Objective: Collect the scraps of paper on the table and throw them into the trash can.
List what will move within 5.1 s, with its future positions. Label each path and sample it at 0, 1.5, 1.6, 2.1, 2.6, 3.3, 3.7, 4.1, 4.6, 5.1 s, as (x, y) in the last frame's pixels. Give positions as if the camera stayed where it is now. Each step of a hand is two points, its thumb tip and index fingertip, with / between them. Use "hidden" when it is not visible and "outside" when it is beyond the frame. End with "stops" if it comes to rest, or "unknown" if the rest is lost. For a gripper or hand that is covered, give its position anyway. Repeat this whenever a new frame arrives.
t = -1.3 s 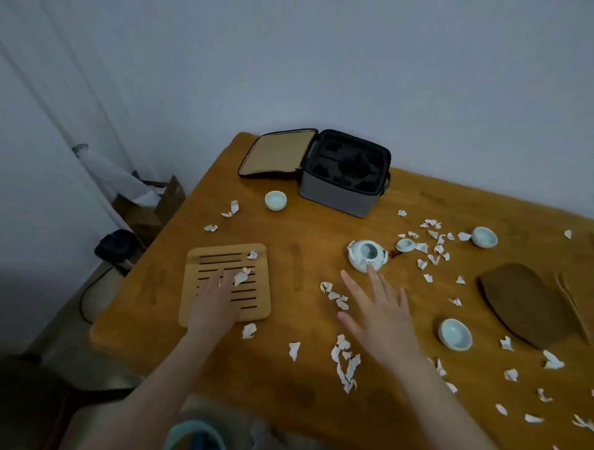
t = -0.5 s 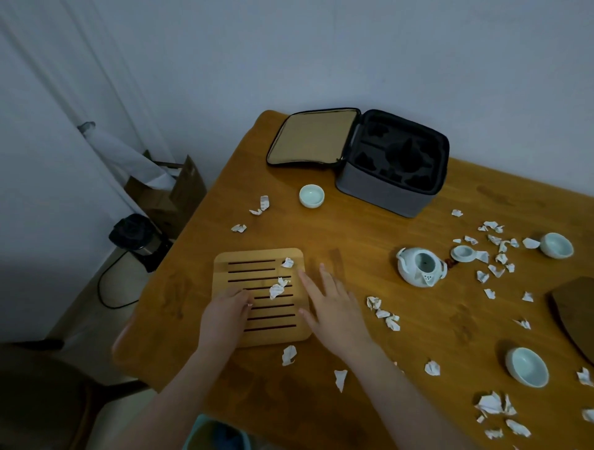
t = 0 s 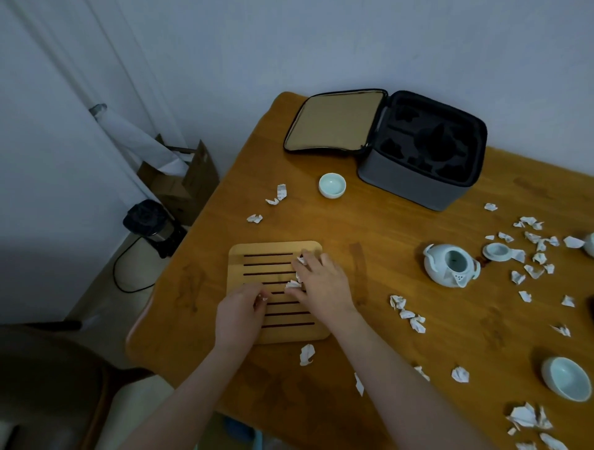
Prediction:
bunch of white paper scraps: (294, 283) (338, 304) (335, 305) (296, 291) hidden hidden (263, 214) (294, 248) (318, 272) (344, 299)
few torn white paper scraps: (278, 195) (278, 195) (278, 195) (278, 195) (278, 195) (282, 200) (291, 213) (303, 231) hidden hidden
left hand: (263, 300)/(270, 297) (337, 298)/(358, 290) (332, 295)/(354, 285) (296, 266)/(314, 268) (255, 200)/(255, 224) (266, 212)/(256, 212) (267, 210)/(269, 220) (302, 237)/(313, 238) (347, 257)/(368, 265) (339, 272)/(350, 286)
right hand: (287, 286)/(295, 257) (338, 297)/(332, 288) (335, 299)/(329, 292) (310, 276)/(302, 250) (284, 218)/(298, 188) (282, 206)/(277, 203) (294, 213)/(286, 210) (300, 229)/(300, 218) (354, 264)/(351, 240) (427, 308)/(432, 286)

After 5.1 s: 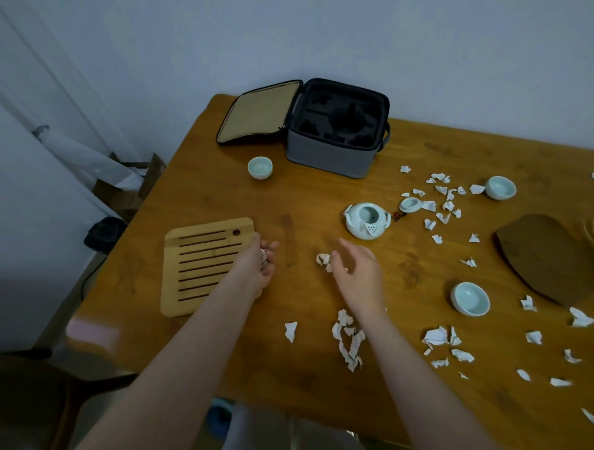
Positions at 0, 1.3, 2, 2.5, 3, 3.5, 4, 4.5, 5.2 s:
bunch of white paper scraps: (264, 257) (278, 274) (296, 282) (274, 283) (253, 283) (248, 285) (244, 287) (296, 304) (375, 402)
small cluster of white paper scraps: (325, 262) (315, 265) (295, 270) hidden hidden hidden hidden hidden hidden
pointed white paper scrap: (291, 330) (291, 330) (291, 330) (291, 330) (291, 330) (291, 328) (295, 312) (316, 330) hidden
left hand: (260, 236)/(269, 245) (296, 261)/(290, 260) (300, 271)/(317, 269) (282, 269)/(305, 273) (240, 262)/(253, 279) (251, 295)/(231, 306) (240, 298)/(234, 310) (294, 319)/(312, 317) outside
right hand: (333, 252)/(339, 234) (321, 270)/(315, 266) (296, 269)/(295, 264) (285, 285)/(280, 284) (303, 291)/(295, 274) (283, 332)/(282, 309) (296, 308)/(289, 299) (322, 325)/(317, 324) outside

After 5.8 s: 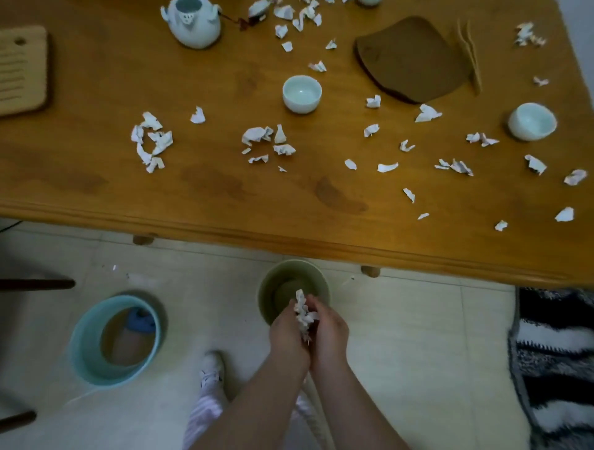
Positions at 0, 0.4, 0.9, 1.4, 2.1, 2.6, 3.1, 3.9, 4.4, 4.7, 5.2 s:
bunch of white paper scraps: (303, 314) (305, 308) (291, 293) (291, 293) (291, 293) (291, 293) (291, 293) hidden hidden hidden hidden
large bunch of white paper scraps: (151, 142) (151, 142) (151, 142) (151, 142) (151, 142) (151, 142) (151, 142) (181, 136) (175, 125) (171, 118) (165, 106)
left hand: (299, 299)/(313, 302) (296, 305)/(307, 301) (268, 283)/(282, 286) (264, 274)/(280, 280) (239, 265)/(256, 266) (158, 216)/(166, 214) (143, 149)/(120, 119) (188, 135)/(191, 96) (194, 111)/(181, 116) (202, 109)/(185, 119) (155, 28)/(154, 63)
right hand: (304, 301)/(300, 301) (320, 297)/(308, 298) (333, 285)/(320, 285) (330, 281)/(319, 281) (292, 267)/(283, 266) (208, 224)/(194, 220) (166, 116)/(167, 118) (203, 115)/(218, 100) (244, 80)/(242, 54) (274, 110)/(274, 91) (249, 147)/(257, 118)

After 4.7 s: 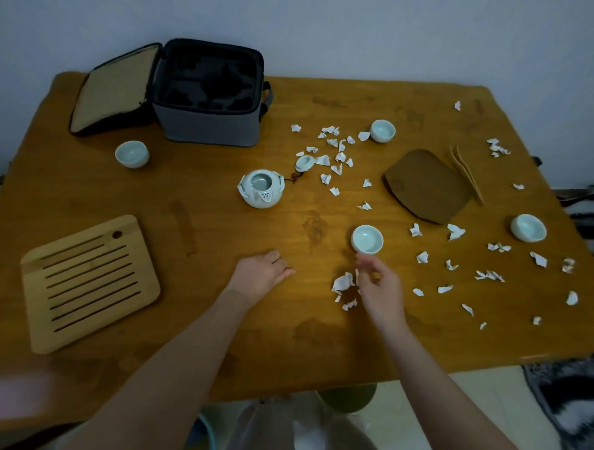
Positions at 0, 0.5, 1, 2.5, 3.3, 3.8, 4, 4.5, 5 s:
large bunch of white paper scraps: (273, 285) (271, 280) (283, 286) (348, 273) (318, 272) (303, 279) (300, 284) (298, 290) (303, 290)
left hand: (293, 269)/(274, 275) (260, 226)/(265, 254) (264, 260)/(280, 271) (346, 256)/(367, 251) (310, 253)/(324, 250) (293, 263)/(306, 256) (292, 268)/(304, 261) (290, 276)/(302, 267) (296, 276)/(306, 267)
right hand: (361, 270)/(355, 253) (341, 297)/(338, 268) (347, 297)/(339, 290) (365, 257)/(346, 255) (370, 260)/(362, 246) (354, 279)/(343, 273) (346, 290)/(336, 281) (337, 295)/(335, 296) (331, 293)/(333, 287)

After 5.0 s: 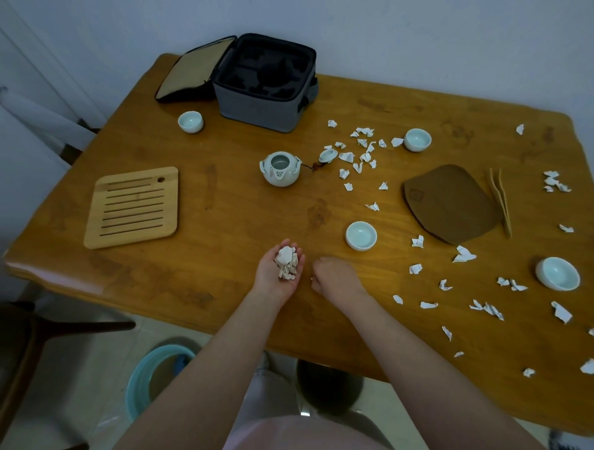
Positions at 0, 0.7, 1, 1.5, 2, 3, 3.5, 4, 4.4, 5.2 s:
large bunch of white paper scraps: (287, 263) (321, 271) (334, 290) (350, 352) (340, 422) (333, 378) (333, 378) (333, 378) (333, 378) hidden
left hand: (283, 247)/(293, 241) (320, 253)/(334, 250) (332, 273)/(344, 272) (349, 337)/(366, 340) (337, 414)/(349, 414) (315, 384)/(322, 382) (294, 378)/(308, 370) (301, 352)/(309, 348) (337, 300)/(341, 287) (345, 286)/(343, 291)
right hand: (311, 273)/(316, 269) (324, 264)/(323, 261) (361, 271)/(353, 262) (391, 336)/(357, 332) (375, 416)/(354, 406) (374, 394)/(358, 385) (373, 389)/(363, 378) (411, 365)/(399, 359) (441, 306)/(440, 297) (388, 297)/(401, 264)

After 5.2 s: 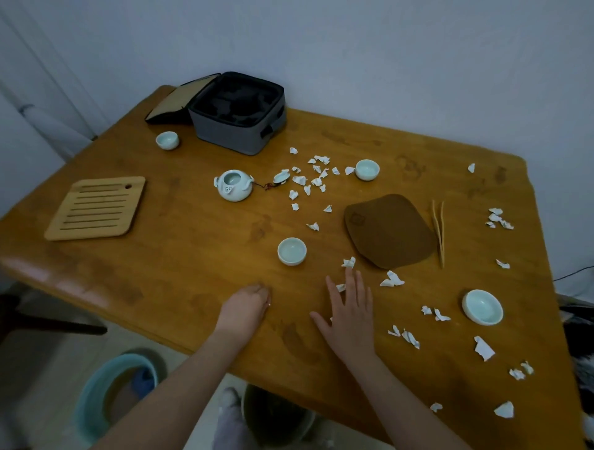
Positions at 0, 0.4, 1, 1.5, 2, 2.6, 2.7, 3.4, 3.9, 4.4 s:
small bunch of white paper scraps: (341, 288) (346, 265) (344, 271) (341, 277) (325, 277) (297, 250) (287, 241) (252, 203) (256, 178) (254, 182)
left hand: (267, 297)/(266, 303) (267, 294)/(269, 298) (265, 278)/(274, 283) (309, 271)/(320, 270) (320, 266)/(338, 261) (296, 237)/(310, 233) (287, 230)/(301, 225) (254, 193)/(264, 190) (258, 169)/(266, 163) (256, 174)/(263, 168)
right hand: (310, 314)/(329, 283) (331, 285)/(341, 268) (333, 286)/(343, 281) (357, 243)/(348, 261) (339, 239)/(319, 248) (332, 211)/(320, 211) (327, 206)/(324, 203) (286, 198)/(302, 174) (296, 173)/(310, 157) (304, 173)/(310, 171)

